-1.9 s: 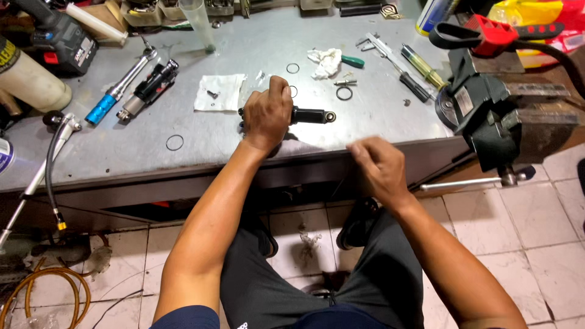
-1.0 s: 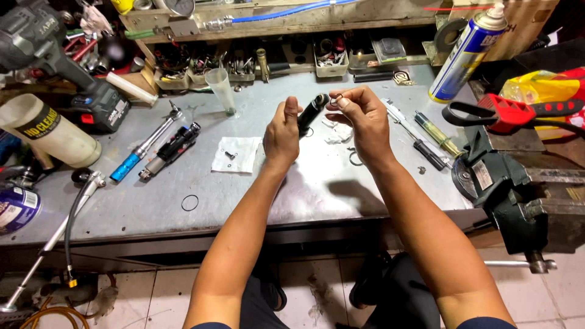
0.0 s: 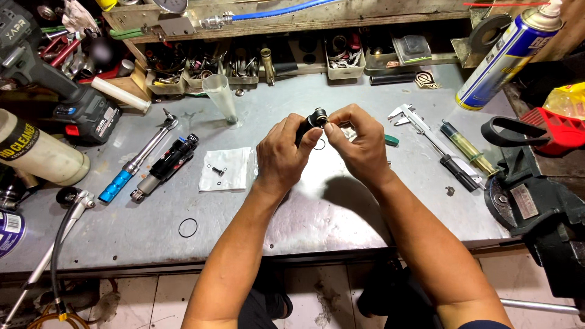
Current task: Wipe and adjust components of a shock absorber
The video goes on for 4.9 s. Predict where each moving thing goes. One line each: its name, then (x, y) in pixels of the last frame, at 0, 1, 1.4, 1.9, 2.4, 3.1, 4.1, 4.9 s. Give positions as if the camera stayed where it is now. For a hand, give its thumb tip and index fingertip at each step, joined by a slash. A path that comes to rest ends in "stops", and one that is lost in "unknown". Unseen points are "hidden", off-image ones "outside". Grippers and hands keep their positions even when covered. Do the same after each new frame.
black shock absorber: (303, 133) (313, 146) (311, 149) (314, 141) (311, 152) (308, 165) (310, 163) (313, 161)
left hand: (319, 131)/(306, 132) (321, 137)/(306, 153) (317, 142)/(308, 155) (312, 123)/(323, 108) (296, 116)/(313, 113) (310, 134)/(316, 136) (307, 146)/(313, 134) (299, 154)/(324, 144)
right hand: (327, 124)/(330, 126) (334, 131)/(338, 136) (325, 141)/(326, 145) (331, 119)/(328, 116) (322, 124)/(324, 114) (312, 141)/(319, 126) (317, 134)/(313, 122) (325, 140)/(322, 134)

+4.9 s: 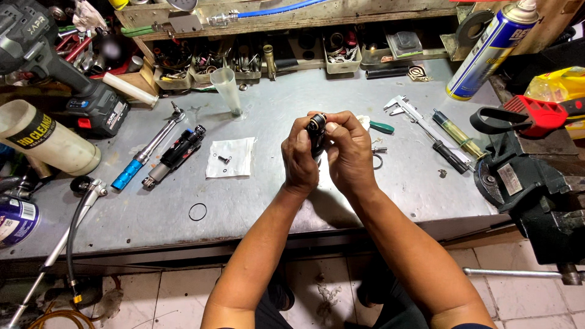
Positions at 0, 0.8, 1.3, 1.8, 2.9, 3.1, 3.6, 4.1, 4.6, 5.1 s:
black shock absorber: (315, 142) (310, 138) (310, 141) (309, 141) (323, 157) (326, 165) (326, 144) (307, 100) (302, 104) (291, 104)
left hand: (303, 134)/(324, 126) (293, 124)/(301, 114) (289, 125)/(299, 118) (290, 126)/(301, 114) (319, 166)/(333, 142) (331, 161)/(329, 156) (340, 154)/(346, 138) (319, 98)/(311, 95) (306, 100)/(306, 92) (290, 98)/(292, 92)
right hand: (326, 121)/(323, 116) (317, 124)/(318, 111) (316, 126)/(318, 113) (317, 128)/(318, 116) (358, 172)/(364, 153) (353, 184)/(357, 169) (351, 167)/(349, 154) (329, 126)/(335, 110) (323, 123)/(332, 110) (366, 112)/(362, 106)

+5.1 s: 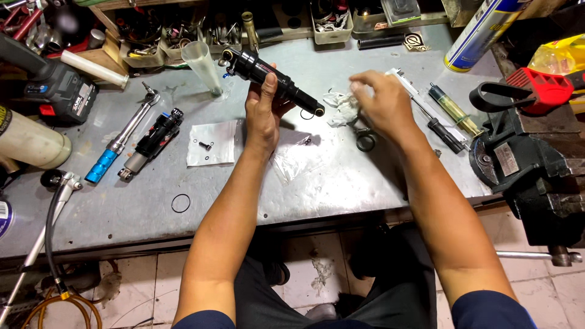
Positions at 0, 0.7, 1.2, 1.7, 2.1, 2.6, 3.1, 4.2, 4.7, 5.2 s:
black shock absorber: (272, 81) (279, 83) (281, 78) (284, 85) (284, 89) (286, 83) (284, 80) (289, 82) (288, 81) (289, 77)
crumpled white tissue: (341, 107) (304, 92) (304, 91) (306, 104) (330, 101) (327, 103) (324, 106) (323, 108) (326, 105) hidden
left hand: (270, 74)/(273, 67) (291, 83)/(284, 81) (288, 80)/(287, 67) (292, 83)/(290, 76) (283, 79)/(287, 66) (283, 82)/(288, 61) (279, 75)/(276, 68) (279, 76)/(281, 72) (283, 77)/(286, 67) (275, 80)/(285, 78)
right hand: (355, 88)/(351, 80) (306, 96)/(310, 94) (316, 97)/(320, 88) (304, 105)/(311, 100) (337, 99)/(327, 89) (305, 107)/(307, 112) (302, 107)/(310, 93) (299, 109)/(309, 100) (304, 105)/(310, 96) (310, 105)/(315, 93)

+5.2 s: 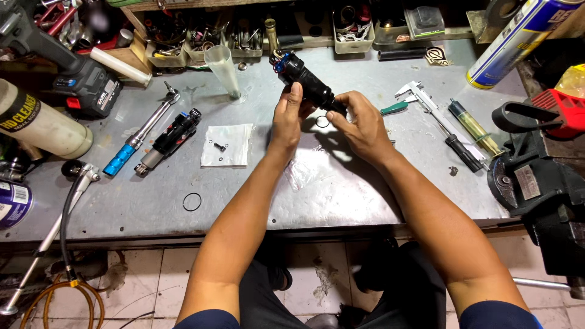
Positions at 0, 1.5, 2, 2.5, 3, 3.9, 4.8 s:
black shock absorber: (309, 86) (319, 83) (318, 85) (319, 81) stops
shock absorber with red label: (168, 142) (168, 142) (168, 142) (168, 142) (168, 142) (167, 139) (275, 134)
left hand: (295, 88)/(305, 86) (362, 149)/(349, 151) (361, 148)/(350, 150) (361, 147)/(350, 149) (359, 147)/(348, 150) (170, 160)/(152, 140) (287, 161)/(271, 141)
right hand: (328, 114)/(334, 103) (343, 93)/(348, 82) (342, 95)/(347, 82) (347, 92)/(351, 73) (370, 84)/(379, 91) (358, 167)/(366, 168) (368, 168)/(371, 176)

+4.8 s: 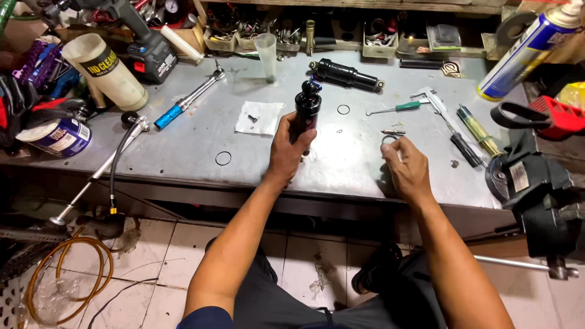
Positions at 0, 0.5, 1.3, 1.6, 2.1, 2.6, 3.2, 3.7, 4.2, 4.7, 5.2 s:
shock absorber with red label: (305, 111) (296, 133) (308, 143) (316, 143) (325, 109) (333, 92) (335, 99) (329, 90) (334, 95) (331, 99) (330, 105)
crumpled white tissue: hidden hidden hidden hidden hidden (385, 62) (365, 64) (396, 58) (376, 79) (399, 88) (394, 79)
left hand: (314, 131)/(302, 115) (293, 133)/(303, 136) (309, 146)/(312, 145) (317, 147)/(319, 144) (337, 121)/(322, 101) (339, 105)/(329, 81) (344, 109)/(334, 87) (337, 100)/(324, 83) (343, 108)/(331, 86) (341, 106)/(329, 93) (338, 110)/(327, 102)
right hand: (382, 148)/(384, 157) (347, 217)/(352, 221) (310, 270)/(312, 270) (325, 285)/(327, 281) (360, 190)/(354, 178) (386, 76)/(387, 66) (355, 94)/(359, 88) (389, 78)/(391, 76) (366, 97)/(366, 94) (399, 95)/(399, 93) (381, 92)/(380, 88)

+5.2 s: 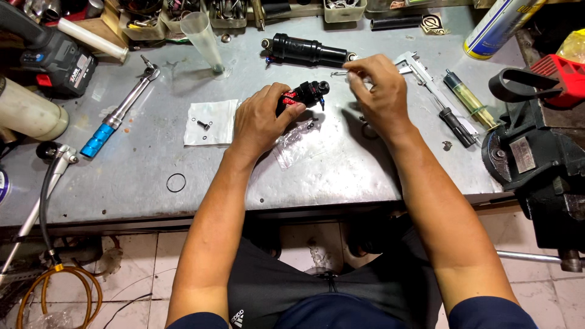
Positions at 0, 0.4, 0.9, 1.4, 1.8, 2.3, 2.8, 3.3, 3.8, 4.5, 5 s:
shock absorber with red label: (291, 99) (287, 106) (289, 112) (289, 111) (289, 111) (288, 109) (290, 109) (283, 96) (271, 93) (258, 73) (238, 78)
green-handled hook pick: (374, 79) (382, 68) stops
left hand: (301, 105)/(287, 94) (297, 99)/(279, 104) (299, 100)/(278, 107) (295, 99)/(278, 109) (295, 99)/(278, 109) (296, 96)/(277, 105) (294, 97)/(278, 108) (279, 88)/(265, 100) (268, 84)/(257, 97) (262, 92)/(249, 64) (241, 91)/(234, 66)
right hand: (350, 73)/(348, 68) (320, 97)/(318, 93) (317, 105)/(318, 99) (320, 103)/(318, 100) (318, 104)/(317, 104) (319, 106)/(317, 98) (319, 101)/(318, 99) (333, 80)/(331, 82) (308, 135)/(304, 125) (311, 131)/(313, 125) (310, 129)/(313, 124)

